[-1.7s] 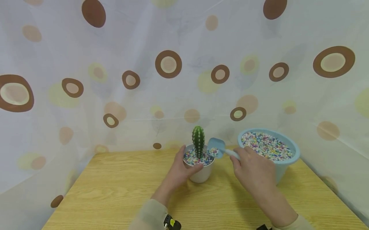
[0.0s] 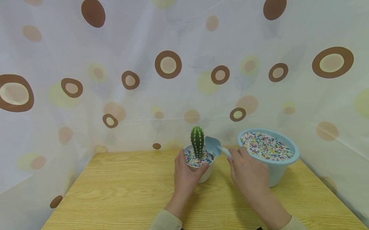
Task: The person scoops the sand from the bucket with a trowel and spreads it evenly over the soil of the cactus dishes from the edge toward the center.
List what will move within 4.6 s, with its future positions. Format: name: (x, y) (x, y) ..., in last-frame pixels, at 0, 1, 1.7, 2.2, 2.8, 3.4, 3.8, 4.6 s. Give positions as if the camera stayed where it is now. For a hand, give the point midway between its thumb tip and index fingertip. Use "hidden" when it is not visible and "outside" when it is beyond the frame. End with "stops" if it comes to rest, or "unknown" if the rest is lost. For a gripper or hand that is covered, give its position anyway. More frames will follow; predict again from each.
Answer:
light blue plastic trowel: (219, 148) (219, 147) (232, 141) (249, 138) (277, 141) (289, 148) (287, 151) (279, 151)
right hand: (231, 153) (233, 152) (247, 147) (266, 143) (296, 142) (307, 147) (305, 149) (294, 150)

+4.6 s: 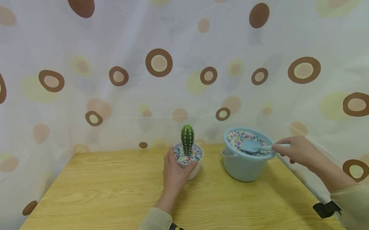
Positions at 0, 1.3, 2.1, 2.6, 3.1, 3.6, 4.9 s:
light blue plastic trowel: (261, 148) (257, 146) (259, 144) (260, 146) (260, 146) (260, 145) (232, 150)
right hand: (273, 146) (267, 144) (270, 146) (271, 147) (272, 147) (271, 147) (248, 152)

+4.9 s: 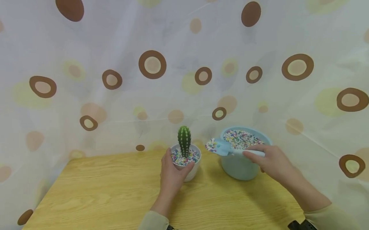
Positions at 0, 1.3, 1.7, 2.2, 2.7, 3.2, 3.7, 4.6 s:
light blue plastic trowel: (229, 150) (218, 152) (217, 152) (216, 152) (214, 152) (214, 152) (215, 151) hidden
right hand: (245, 151) (232, 151) (230, 151) stops

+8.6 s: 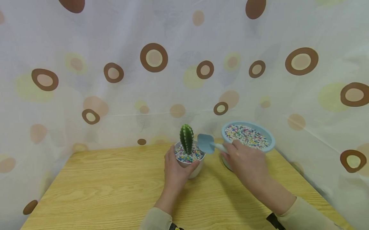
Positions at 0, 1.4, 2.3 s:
light blue plastic trowel: (212, 145) (238, 132) hidden
right hand: (225, 148) (252, 136) unknown

